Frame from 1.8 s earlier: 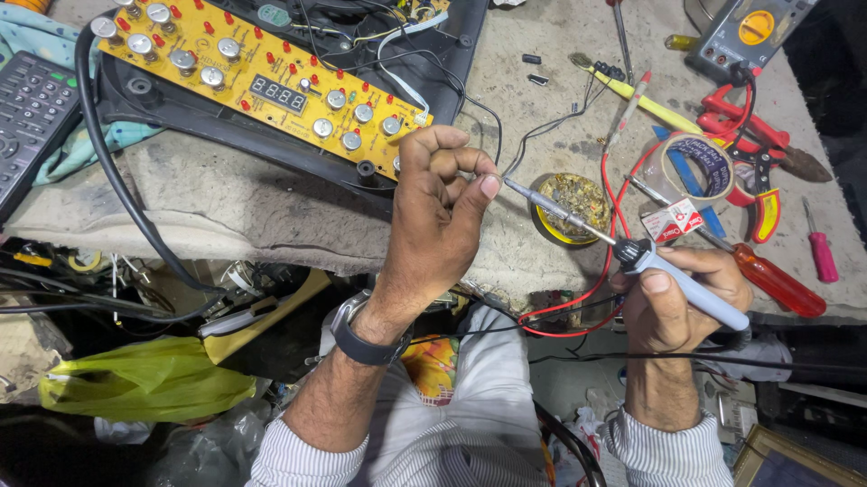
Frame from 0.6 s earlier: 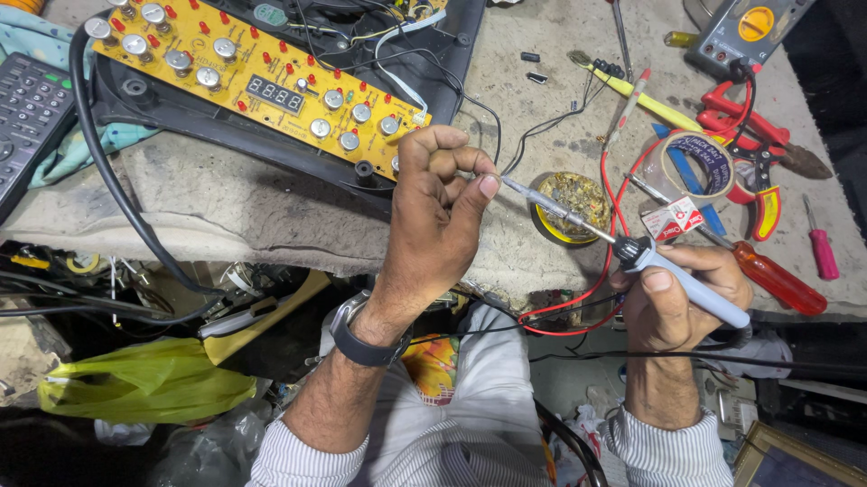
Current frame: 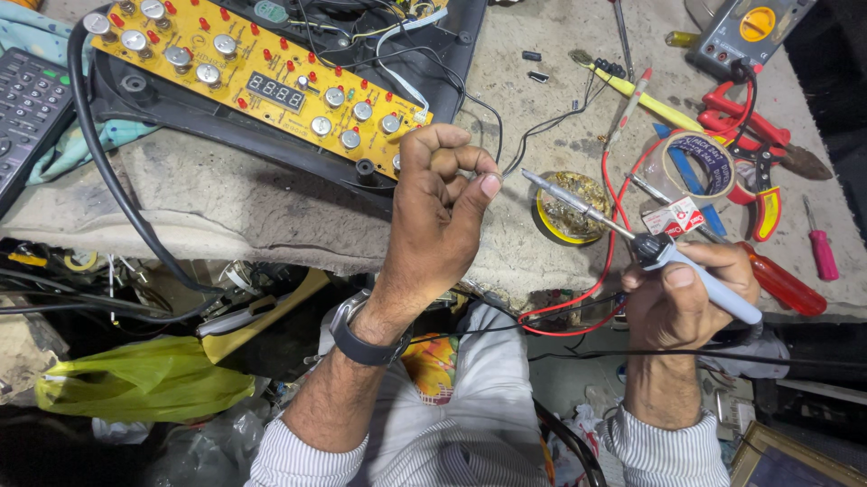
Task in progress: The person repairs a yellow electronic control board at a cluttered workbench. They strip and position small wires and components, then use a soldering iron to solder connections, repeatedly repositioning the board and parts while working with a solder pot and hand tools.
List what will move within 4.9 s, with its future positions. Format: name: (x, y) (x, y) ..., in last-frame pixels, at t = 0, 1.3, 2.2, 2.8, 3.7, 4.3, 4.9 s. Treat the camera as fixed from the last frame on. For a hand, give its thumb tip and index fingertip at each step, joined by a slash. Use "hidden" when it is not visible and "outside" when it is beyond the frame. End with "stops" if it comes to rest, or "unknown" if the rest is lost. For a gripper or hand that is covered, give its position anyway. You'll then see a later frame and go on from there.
soldering iron with pale blue handle: (648, 249) (630, 251) (632, 251) (635, 250) (644, 255) (694, 234) (694, 129)
left hand: (491, 180)/(463, 138) (489, 180)/(465, 144) (489, 180)/(464, 144) (489, 178)/(466, 144) (483, 175)/(459, 138) (500, 189)/(484, 164) (497, 187)/(481, 157)
right hand: (686, 272)/(680, 257) (666, 273)/(663, 259) (666, 273)/(665, 258) (670, 272)/(669, 258) (678, 282)/(684, 263) (743, 261)/(724, 246) (764, 102)/(708, 134)

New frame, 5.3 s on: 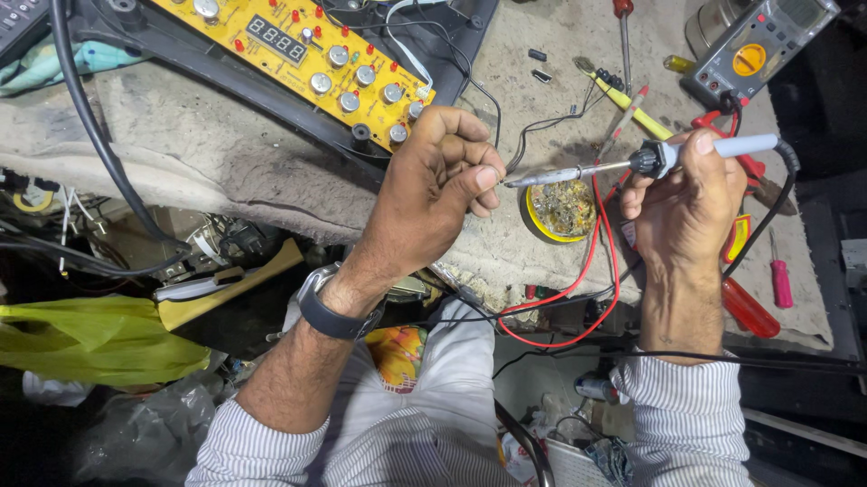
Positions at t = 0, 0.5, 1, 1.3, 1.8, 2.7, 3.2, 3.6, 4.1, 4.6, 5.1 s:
soldering iron with pale blue handle: (648, 161) (650, 163) (649, 162) (650, 165) (651, 165) (648, 165) (652, 167) (653, 167) (657, 163) (651, 165) (688, 167)
right hand: (715, 135)/(671, 154) (718, 141)/(672, 159) (718, 141)/(672, 159) (716, 151)/(673, 161) (717, 146)/(674, 160) (716, 147)/(673, 162) (719, 152)/(678, 160) (721, 150)/(677, 161) (726, 145)/(682, 161) (717, 144)/(679, 160) (759, 156)/(714, 169)

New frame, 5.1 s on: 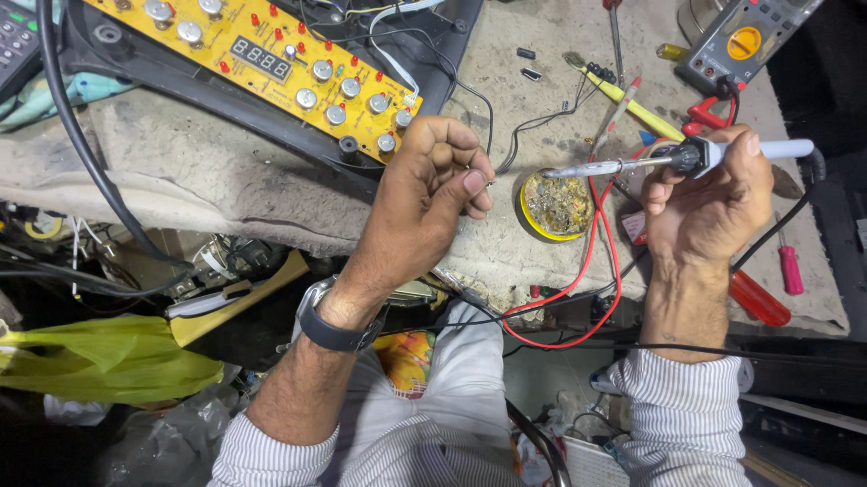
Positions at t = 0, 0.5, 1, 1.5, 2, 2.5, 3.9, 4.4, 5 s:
soldering iron with pale blue handle: (685, 158) (740, 149) outside (762, 422) (719, 343) (727, 364) stops
small switch with thin black wires: (488, 181) (477, 170) (454, 189) (448, 191) (477, 184) (502, 183) (565, 93) stops
left hand: (477, 173)/(472, 145) (466, 157)/(454, 115) (442, 185)/(418, 139) (443, 200)/(422, 153) (466, 189)/(458, 132) (490, 187)/(489, 140) (560, 82)/(547, 33) (547, 86)/(541, 40) (560, 109)/(550, 55)
right hand: (759, 143)/(713, 158) (817, 153)/(751, 167) outside (819, 447)/(790, 448) (714, 362)/(685, 358) (732, 253)/(729, 259) (571, 111)/(584, 79) (573, 120)/(602, 83) (569, 120)/(601, 80)

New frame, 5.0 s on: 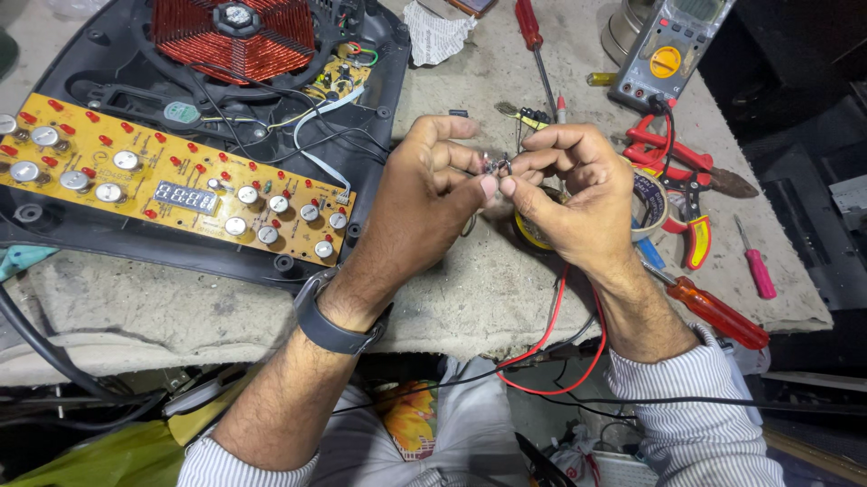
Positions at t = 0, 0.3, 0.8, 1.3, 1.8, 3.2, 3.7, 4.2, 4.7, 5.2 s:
small switch with thin black wires: (493, 165) (492, 164) (500, 175) (497, 173) (494, 169) (493, 179) (498, 175) (504, 171) (503, 180) (493, 169)
left hand: (494, 183)/(474, 129) (488, 175)/(478, 135) (491, 186)/(511, 146) (479, 175)/(492, 153) (483, 167)/(490, 161) (481, 170)/(476, 137) (484, 174)/(478, 137) (494, 177)/(476, 135) (501, 189)/(507, 158) (485, 175)/(496, 170)
right hand: (509, 184)/(531, 142) (509, 184)/(530, 141) (511, 185)/(534, 139) (509, 185)/(538, 139) (507, 189)/(534, 145) (507, 195)/(521, 149) (510, 192)/(512, 168) (511, 189)/(514, 178) (520, 184)/(519, 175) (505, 194)/(512, 187)

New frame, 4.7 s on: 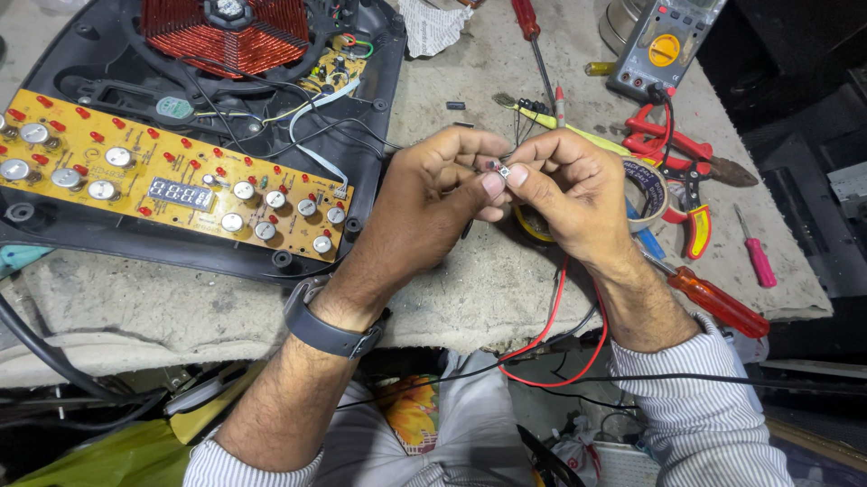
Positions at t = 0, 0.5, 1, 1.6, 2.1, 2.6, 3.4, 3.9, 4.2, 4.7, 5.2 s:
small switch with thin black wires: (503, 170) (492, 159) (486, 159) (489, 159) (490, 161) (494, 163) (496, 163) (497, 165) (495, 165) (487, 156) (491, 159)
left hand: (501, 179)/(507, 148) (484, 165)/(495, 161) (485, 166)/(493, 156) (486, 166)/(494, 153) (489, 168)/(497, 155) (492, 169)/(499, 159) (490, 168)/(498, 160) (491, 170)/(501, 162) (490, 170)/(498, 163) (486, 165)/(490, 151) (492, 168)/(491, 156)
right hand: (519, 174)/(518, 165) (504, 185)/(511, 177) (508, 181)/(511, 169) (532, 167)/(526, 158) (519, 176)/(517, 168) (528, 174)/(522, 165) (530, 170)/(523, 162) (529, 172)/(521, 167) (529, 172)/(520, 171) (523, 176)/(523, 168) (517, 177)/(516, 170)

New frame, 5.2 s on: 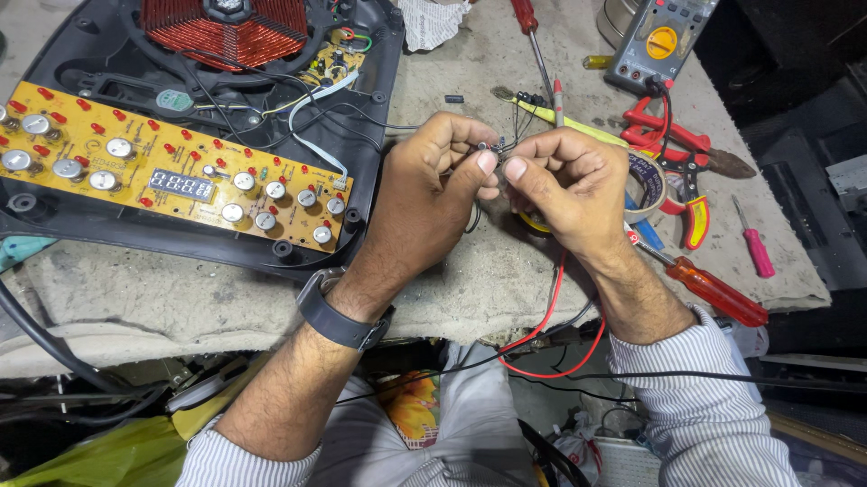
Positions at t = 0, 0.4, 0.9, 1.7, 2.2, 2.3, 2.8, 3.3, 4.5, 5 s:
small switch with thin black wires: (490, 147) (492, 149) (490, 147) (489, 151) (489, 150) (491, 150) (491, 152) (492, 155) (506, 162) (501, 162)
left hand: (491, 155)/(491, 143) (495, 155)/(492, 144) (491, 152)/(491, 141) (489, 159)/(490, 141) (492, 154)/(491, 143) (492, 158)/(491, 147) (491, 159)/(493, 147) (491, 162)/(493, 150) (510, 179)/(503, 152) (491, 163)/(493, 157)
right hand: (516, 165)/(515, 159) (514, 165)/(515, 162) (522, 163)/(523, 160) (504, 170)/(519, 175) (531, 158)/(537, 144) (527, 161)/(529, 144) (523, 165)/(554, 126) (518, 167)/(554, 138) (512, 170)/(511, 154) (510, 176)/(520, 137)

